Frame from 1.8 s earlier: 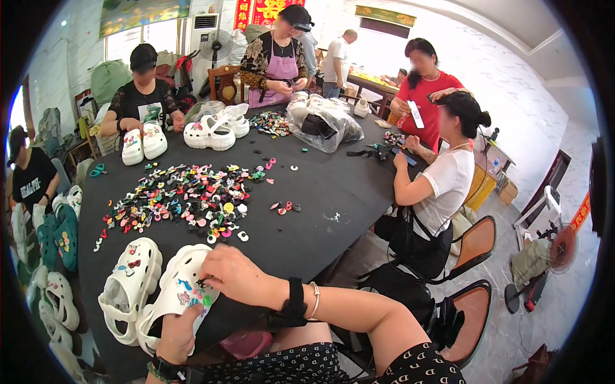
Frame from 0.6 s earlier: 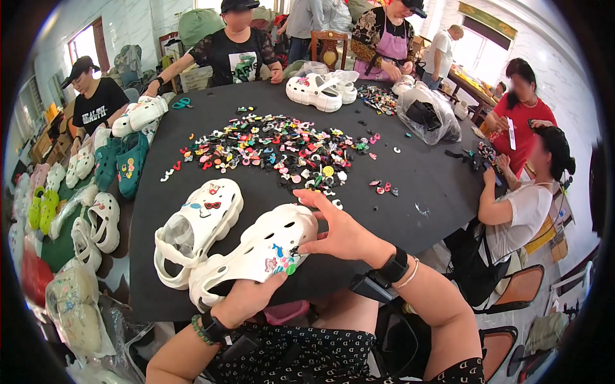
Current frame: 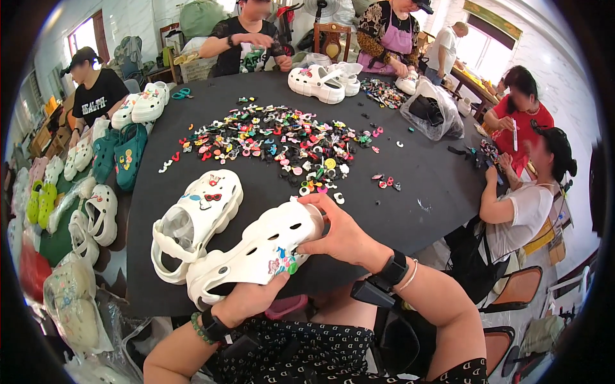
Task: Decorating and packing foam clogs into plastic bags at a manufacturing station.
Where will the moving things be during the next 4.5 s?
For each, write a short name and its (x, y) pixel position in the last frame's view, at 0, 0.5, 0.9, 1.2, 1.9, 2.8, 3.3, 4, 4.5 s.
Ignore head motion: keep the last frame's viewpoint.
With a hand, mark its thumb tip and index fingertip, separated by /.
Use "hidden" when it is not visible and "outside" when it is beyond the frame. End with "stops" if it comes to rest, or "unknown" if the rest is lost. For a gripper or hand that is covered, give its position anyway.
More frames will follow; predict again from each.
white clog with seashell charms: (258, 253) (252, 245) (255, 244) (253, 250) (246, 249) (260, 248) (259, 248) (255, 260) (255, 263)
left hand: (287, 275)/(285, 251) (283, 253)/(280, 233) (286, 257)/(283, 235) (288, 264)/(285, 241) (287, 258)/(284, 234) (299, 258)/(294, 230) (299, 254)/(293, 228) (288, 262)/(292, 247) (296, 278)/(294, 252)
right hand: (300, 251)/(297, 201) (300, 242)/(298, 228) (299, 239)/(299, 194) (300, 246)/(285, 203) (301, 242)/(301, 235) (313, 247)/(312, 201) (314, 244)/(310, 209) (308, 258)/(305, 249) (300, 257)/(307, 214)

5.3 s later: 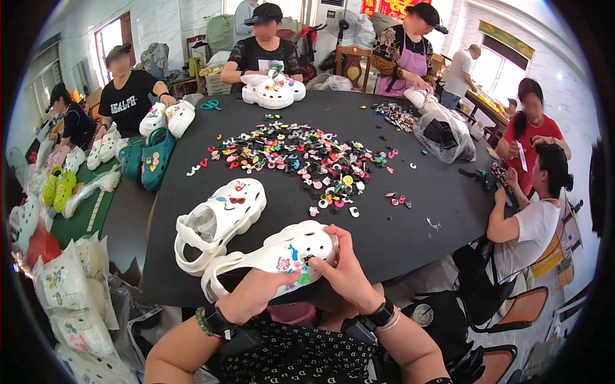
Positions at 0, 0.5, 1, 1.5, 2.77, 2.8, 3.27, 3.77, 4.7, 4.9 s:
white clog with seashell charms: (274, 259) (276, 258) (270, 258) (277, 256) (276, 250) (278, 250) (272, 244) (259, 253) stops
left hand: (300, 274)/(301, 252) (300, 280)/(302, 256) (287, 283)/(288, 254) (268, 265)/(279, 254) (257, 257)/(262, 241) (260, 256)/(261, 239) (244, 235)/(258, 231) (188, 239)/(184, 230) (202, 246)/(186, 226) (236, 266)/(215, 235)
right hand: (309, 261)/(326, 227) (312, 265)/(326, 224) (303, 262)/(314, 223) (296, 261)/(295, 237) (317, 229)/(321, 205) (317, 231)/(321, 207) (298, 269)/(300, 233) (304, 270)/(300, 238) (311, 271)/(307, 238) (305, 270)/(301, 238)

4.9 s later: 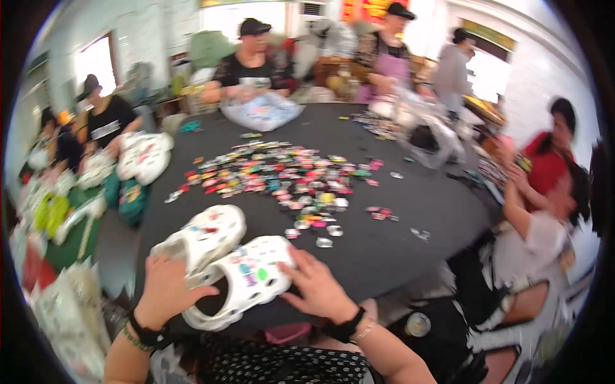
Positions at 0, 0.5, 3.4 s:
white clog with seashell charms: (242, 280) (229, 275) hidden
left hand: (215, 294)/(193, 264) (197, 290)/(184, 265) (150, 262)/(143, 243)

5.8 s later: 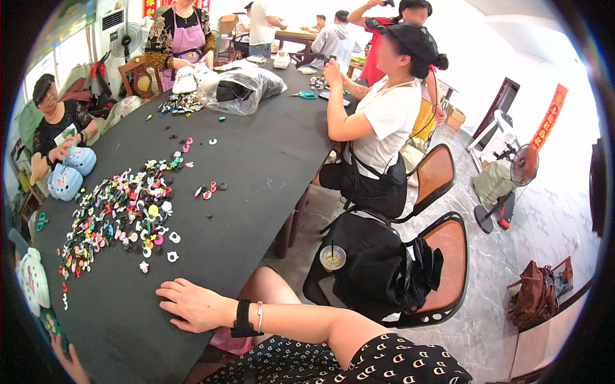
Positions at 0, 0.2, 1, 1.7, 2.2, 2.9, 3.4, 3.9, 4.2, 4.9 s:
clear plastic bag: hidden hidden hidden hidden hidden (123, 316) (120, 340) (121, 351) (125, 345) (104, 341)
white clog with green and dark charms: hidden hidden hidden hidden hidden (140, 318) (144, 353) (143, 360) (144, 357) (125, 358)
right hand: (175, 324)/(164, 307) (174, 324)/(162, 308) (187, 312)/(167, 294) (185, 310)/(168, 294) (175, 318)/(163, 299) (172, 318)/(161, 301) (176, 302)/(163, 285) (167, 328)/(189, 325) (193, 351)/(206, 348) (179, 361)/(194, 371)

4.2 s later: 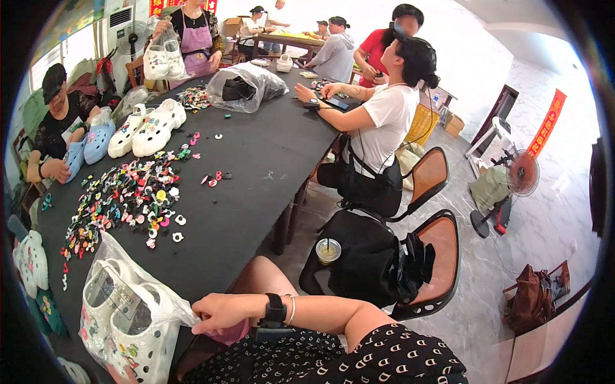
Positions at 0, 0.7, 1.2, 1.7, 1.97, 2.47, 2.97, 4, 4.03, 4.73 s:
clear plastic bag: (130, 312) (108, 308) (105, 317) (107, 317) (116, 318) (130, 312) (127, 299) (85, 346) (86, 347) (101, 334)
white clog with pink charms: (104, 302) (102, 285) (104, 289) (104, 289) (104, 289) (104, 289) (104, 289) (100, 290) (100, 289) (101, 297)
white clog with green and dark charms: (144, 334) (125, 333) (126, 338) (126, 338) (126, 338) (126, 338) (126, 338) (109, 351) (109, 351) (145, 347)
left hand: (161, 383)/(121, 365) outside/(124, 370) (190, 352)/(208, 352) (201, 345)/(214, 350) (192, 362)/(207, 372) (192, 374)/outside (116, 334)/(101, 322) (121, 320)/(114, 316) (121, 320)/(114, 315) (84, 362)/(72, 356)
right hand: (195, 329)/(207, 328) (180, 338)/(193, 351) (195, 339)/(196, 339) (181, 317)/(187, 324) (144, 277)/(154, 283) (138, 230)/(145, 228) (141, 313)/(159, 313) (135, 313)/(118, 300) (134, 313)/(118, 299) (150, 304)/(136, 299)

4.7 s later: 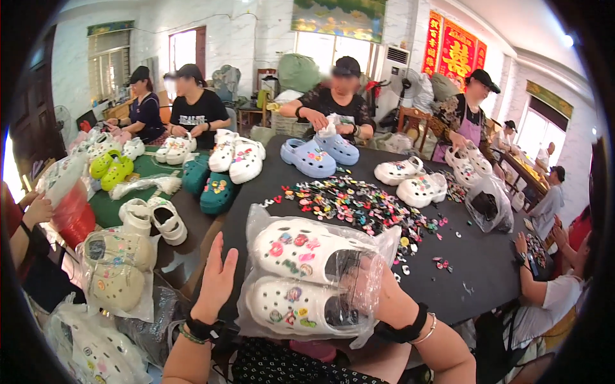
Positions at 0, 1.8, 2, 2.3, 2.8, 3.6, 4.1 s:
clear plastic bag: (315, 276) hidden (283, 309) (266, 291) (265, 307) (300, 321) (305, 319)
white clog with pink charms: (312, 252) (395, 276) stops
white clog with green and dark charms: (306, 307) (387, 274) stops
right hand: (349, 295)/(344, 282) (306, 342)/(306, 282) (276, 382)/(251, 317) (321, 301)/(308, 288) (324, 333)/(311, 313) (315, 336)/(331, 290) (317, 338)/(323, 309)

